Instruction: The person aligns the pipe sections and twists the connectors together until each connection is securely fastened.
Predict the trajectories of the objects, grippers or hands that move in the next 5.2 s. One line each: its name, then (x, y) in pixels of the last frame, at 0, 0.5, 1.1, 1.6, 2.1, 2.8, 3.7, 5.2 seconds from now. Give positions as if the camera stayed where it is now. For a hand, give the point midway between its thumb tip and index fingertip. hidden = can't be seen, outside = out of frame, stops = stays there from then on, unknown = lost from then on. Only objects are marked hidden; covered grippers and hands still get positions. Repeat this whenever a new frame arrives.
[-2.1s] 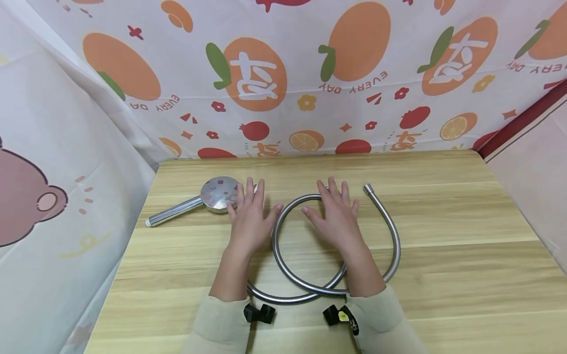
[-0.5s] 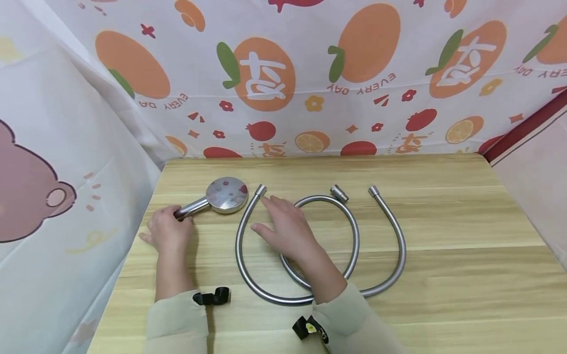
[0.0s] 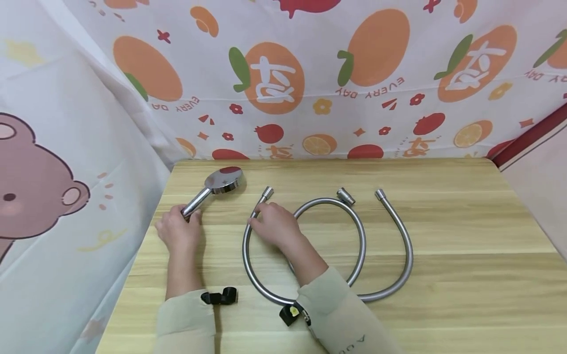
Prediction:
chrome handheld shower head: (209, 190) (206, 176) (212, 174) (211, 177) (203, 178) (197, 167) (206, 159) (235, 161)
flexible metal shower hose: (358, 220) (358, 221) (375, 225) (378, 221) stops
left hand: (176, 208) (185, 203) (210, 197) (213, 194) (208, 191) (206, 183) (212, 181) (226, 187)

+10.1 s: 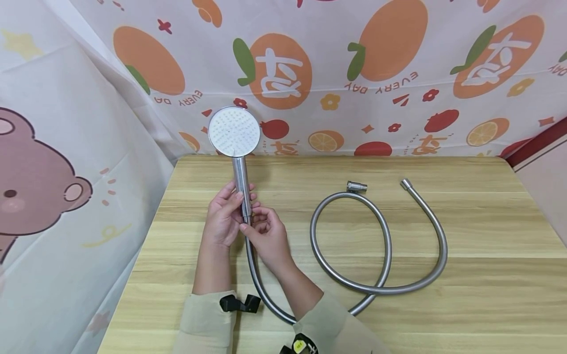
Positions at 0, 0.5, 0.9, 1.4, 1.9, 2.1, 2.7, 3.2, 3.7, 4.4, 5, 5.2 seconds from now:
chrome handheld shower head: (238, 157) (236, 157) (236, 157) (237, 158) (237, 158) (237, 158) (240, 157) (234, 156) (237, 156) (232, 157) (223, 157) (226, 156)

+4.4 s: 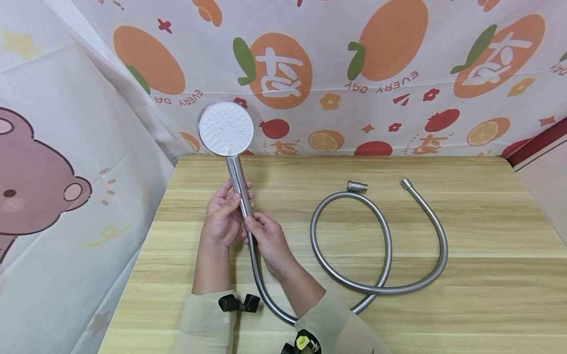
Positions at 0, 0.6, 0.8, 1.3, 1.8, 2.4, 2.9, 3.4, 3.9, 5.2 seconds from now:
chrome handheld shower head: (232, 156) (223, 156) (226, 156) (229, 157) (228, 157) (229, 160) (228, 161) (216, 167) (222, 170) (235, 181)
left hand: (226, 184) (217, 187) (218, 188) (222, 188) (221, 187) (223, 187) (221, 189) (211, 188) (211, 191) (222, 198)
right hand: (228, 219) (225, 223) (225, 224) (226, 224) (227, 219) (228, 222) (228, 222) (238, 212) (283, 193) (405, 193)

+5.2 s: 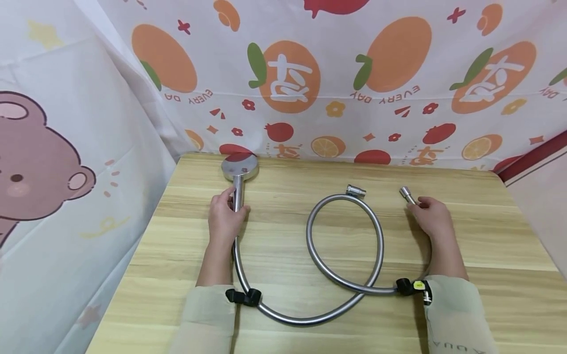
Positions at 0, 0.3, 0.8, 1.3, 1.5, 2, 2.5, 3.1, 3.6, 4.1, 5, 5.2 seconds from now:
small metal pipe connector: (356, 191) (356, 191) (356, 191) (356, 191) (356, 191) (356, 191) (359, 191) (354, 190) (329, 199) (301, 201) (298, 198) (298, 197)
left hand: (226, 197) (227, 197) (227, 197) (241, 190) (275, 189) (334, 188) (344, 193) (341, 191) (313, 193) (282, 195) stops
right hand: (402, 200) (399, 204) (401, 205) (399, 207) (400, 206) (399, 206) (400, 206) (400, 206) (406, 203) (404, 187) (355, 186) (351, 190)

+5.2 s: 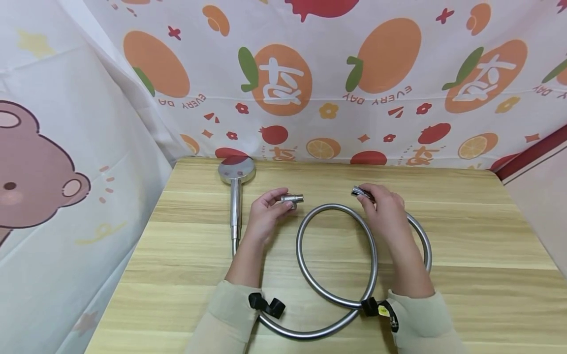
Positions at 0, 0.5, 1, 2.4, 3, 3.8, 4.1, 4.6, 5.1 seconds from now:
flexible metal shower hose: (369, 231) (355, 223) (337, 217) (315, 218) stops
left hand: (274, 197) (272, 195) (271, 192) (284, 200) stops
right hand: (345, 191) (337, 191) (317, 201) (305, 208) stops

